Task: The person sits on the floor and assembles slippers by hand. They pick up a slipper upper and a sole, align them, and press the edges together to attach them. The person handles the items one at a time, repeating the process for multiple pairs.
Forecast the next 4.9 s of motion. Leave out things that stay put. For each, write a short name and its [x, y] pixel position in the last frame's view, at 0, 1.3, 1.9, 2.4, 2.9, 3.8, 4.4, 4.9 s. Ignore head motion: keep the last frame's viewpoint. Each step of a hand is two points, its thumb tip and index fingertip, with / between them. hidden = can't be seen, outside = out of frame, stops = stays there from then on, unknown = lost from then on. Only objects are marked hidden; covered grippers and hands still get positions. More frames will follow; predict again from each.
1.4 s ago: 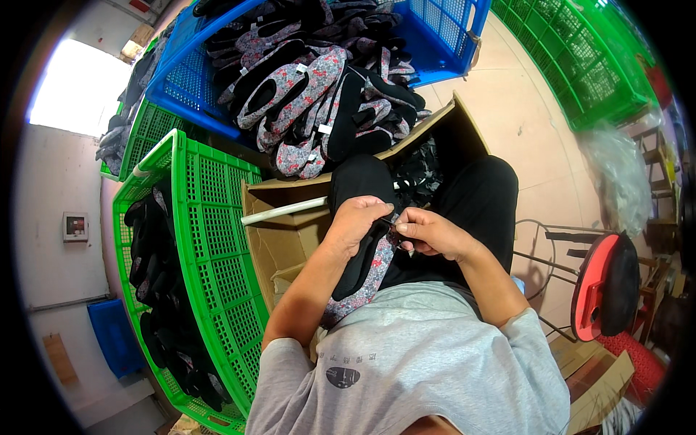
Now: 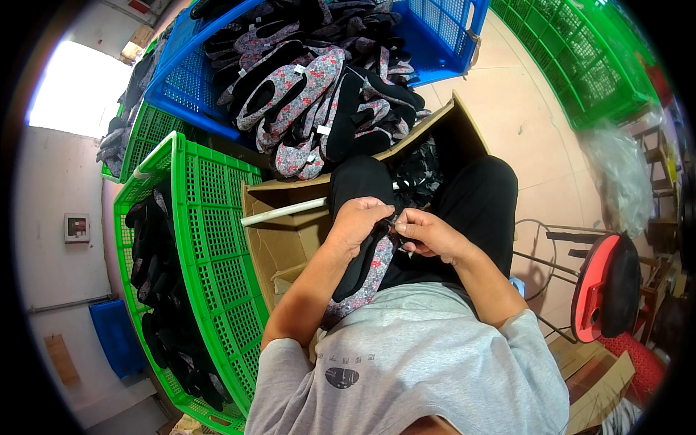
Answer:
floral slipper with black lining: [363, 274] [364, 268] [370, 271] [370, 270] [371, 269] [373, 239] [346, 207] [357, 225]
small thread snips: [391, 225] [394, 235] [381, 232] [381, 231] [383, 230] [408, 212] [415, 224] [424, 211]
left hand: [390, 208]/[391, 215] [368, 227]/[376, 216] [367, 229]/[373, 215] [367, 228]/[372, 215] [368, 227]/[372, 214] [381, 260]/[371, 245] [384, 242]/[371, 241] [386, 248]/[387, 233]
right hand: [397, 224]/[401, 233] [397, 243]/[394, 232] [381, 245]/[386, 233] [382, 243]/[385, 234] [384, 238]/[384, 234] [399, 222]/[397, 217] [394, 240]/[401, 219] [409, 216]/[410, 201]

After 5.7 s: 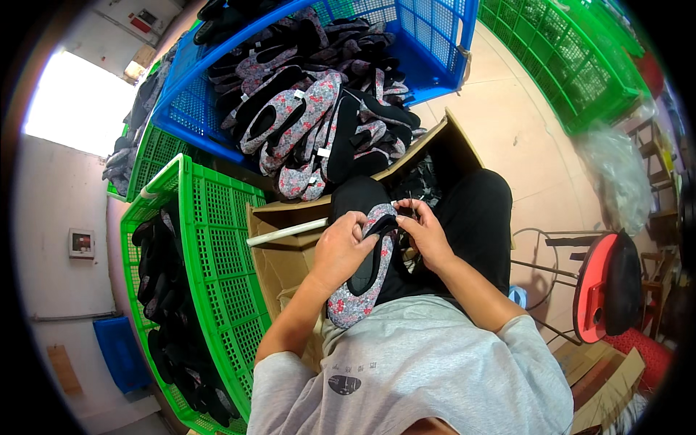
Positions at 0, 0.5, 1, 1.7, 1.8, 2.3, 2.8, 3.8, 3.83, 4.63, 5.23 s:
floral slipper with black lining: [364, 269] [375, 266] [380, 258] [382, 255] [382, 256] [382, 255] [378, 259] [372, 271] [373, 272] [381, 263] [370, 288]
small thread snips: [414, 213] [418, 212] [402, 230] [392, 227] [392, 227] [391, 227] [411, 218] [410, 217] [410, 216] hidden hidden
left hand: [371, 240]/[364, 223] [374, 236]/[370, 235] [376, 242]/[374, 238] [378, 242]/[375, 237] [378, 242]/[375, 237] [378, 242]/[375, 240] [374, 238]/[371, 234] [376, 231]/[374, 216] [378, 230]/[376, 216] [377, 219]/[380, 192] [366, 269]/[366, 263]
right hand: [400, 217]/[399, 205] [410, 214]/[403, 207] [411, 230]/[400, 229] [396, 229]/[401, 226] [396, 229]/[401, 226] [394, 229]/[400, 224] [413, 227]/[407, 216] [393, 226]/[401, 208] [392, 226]/[401, 207] [403, 210]/[397, 193] [396, 260]/[379, 251]

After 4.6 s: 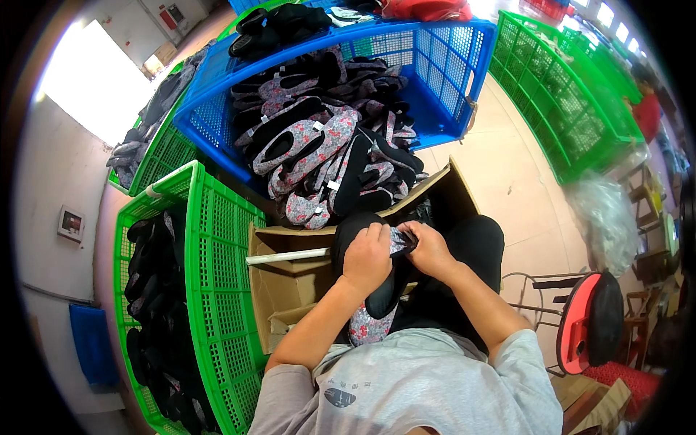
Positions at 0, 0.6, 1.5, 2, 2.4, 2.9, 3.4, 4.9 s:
floral slipper with black lining: [380, 294] [369, 314] [386, 288] [374, 303] [374, 303] [366, 291] [364, 299] [337, 278]
small thread snips: hidden hidden hidden [401, 278] [407, 283] [402, 286] [400, 293] [394, 289]
left hand: [380, 253]/[386, 228] [367, 296]/[368, 291] [383, 275]/[387, 254] [377, 260]/[369, 244] [379, 264]/[376, 253] [348, 261]/[345, 251] [344, 276]/[336, 270] [307, 260]/[307, 259]
right hand: [404, 247]/[400, 231] [395, 290]/[381, 281] [384, 271]/[381, 267] [388, 283]/[388, 282] [386, 297]/[395, 287] [385, 295]/[394, 290] [383, 302]/[393, 296] [388, 297]/[384, 282]

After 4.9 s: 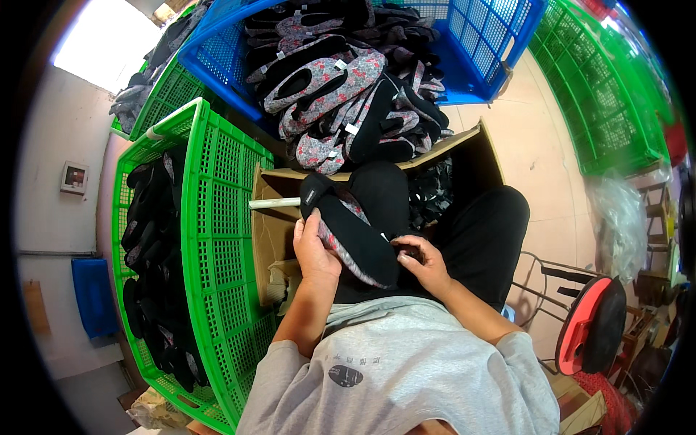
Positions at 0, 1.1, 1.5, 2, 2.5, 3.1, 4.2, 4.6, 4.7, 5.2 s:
floral slipper with black lining: [348, 232] [379, 242] [383, 245] [386, 251] [387, 253] [379, 255] [387, 236] [378, 220] [385, 225] [390, 235]
small thread snips: [409, 251] [430, 255] [428, 258] [428, 248] [429, 246] [429, 251] [439, 239] [430, 269] [431, 270] [446, 232]
left hand: [316, 210]/[316, 207] [388, 242]/[387, 227] [389, 240]/[388, 232] [388, 234]/[384, 232] [381, 239]/[387, 230] [371, 231]/[376, 207] [398, 184]/[407, 177] [387, 242]/[397, 220] [385, 242]/[390, 219] [383, 257]/[371, 236]
right hand: [401, 259]/[399, 241] [409, 259]/[413, 250] [408, 264]/[412, 251] [418, 265]/[415, 241] [416, 263]/[413, 239] [415, 272]/[409, 246] [423, 242]/[417, 232] [432, 231]/[420, 229] [436, 229]/[426, 232] [436, 231]/[428, 227]

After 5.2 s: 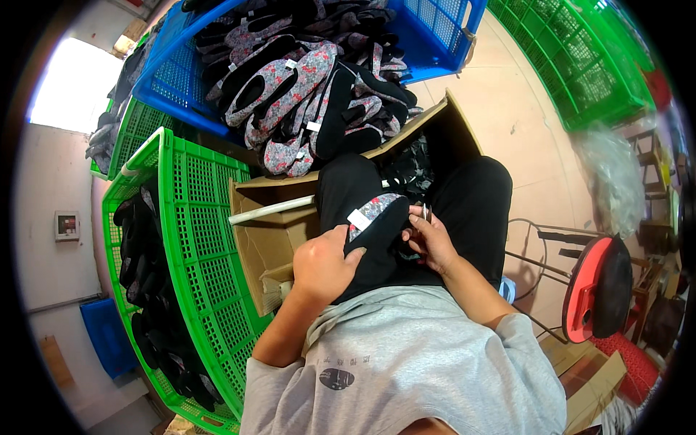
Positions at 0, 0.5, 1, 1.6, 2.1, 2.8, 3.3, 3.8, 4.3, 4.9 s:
floral slipper with black lining: [365, 228] [368, 229] [346, 223] [434, 190] [399, 226] [368, 228] [362, 212] [353, 201] stops
small thread snips: [425, 215] [424, 218] [419, 263] hidden hidden hidden hidden [370, 175] [369, 175] [373, 186]
left hand: [360, 253]/[345, 233] [360, 257]/[352, 233] [360, 252]/[371, 234] [429, 207]/[426, 189] [384, 223]/[393, 224] [350, 223]/[343, 225] [339, 217]/[337, 219] [359, 231]/[343, 220] [354, 228]/[344, 223] [352, 226]/[342, 228]
right hand: [414, 216]/[406, 213] [411, 218]/[404, 218] [419, 214]/[404, 227] [475, 216]/[480, 198] [418, 263]/[423, 243] [375, 259]/[378, 241] [358, 220]/[365, 214] [348, 189]/[350, 185] [346, 186]/[347, 184] [349, 188]/[355, 186]

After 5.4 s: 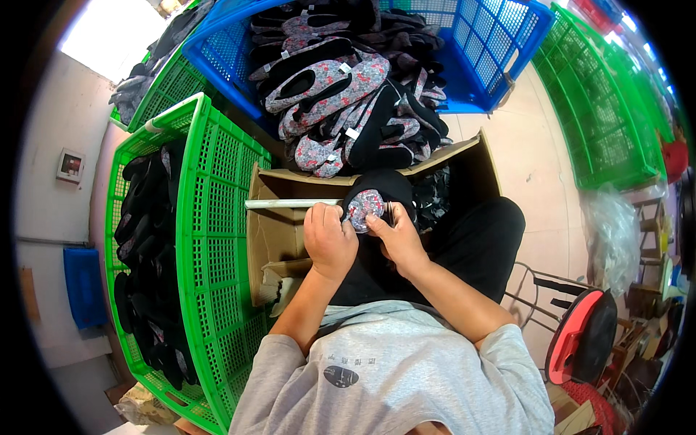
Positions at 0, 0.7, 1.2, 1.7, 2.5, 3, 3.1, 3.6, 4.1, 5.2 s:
floral slipper with black lining: [370, 209] [370, 209] [383, 216] [380, 217] [344, 209] [349, 214] [353, 214] [363, 235] [372, 236] [387, 283]
small thread snips: [389, 215] [391, 216] [407, 209] [395, 207] [376, 204] [385, 208] [387, 209] hidden hidden hidden
left hand: [342, 220]/[340, 216] [366, 234]/[361, 213] [372, 245]/[369, 225] [367, 225]/[363, 210] [325, 190]/[320, 194] [327, 208]/[325, 204] [329, 207]/[329, 199] [318, 197]/[330, 190] [332, 210]/[345, 182] [411, 299]/[392, 259]
right hand: [371, 216]/[374, 214] [375, 222]/[373, 212] [398, 219]/[405, 204] [397, 224]/[397, 213] [367, 224]/[364, 221] [374, 228]/[374, 225] [375, 229]/[378, 225] [404, 253]/[411, 249] [405, 250]/[412, 247] [401, 264]/[400, 251]

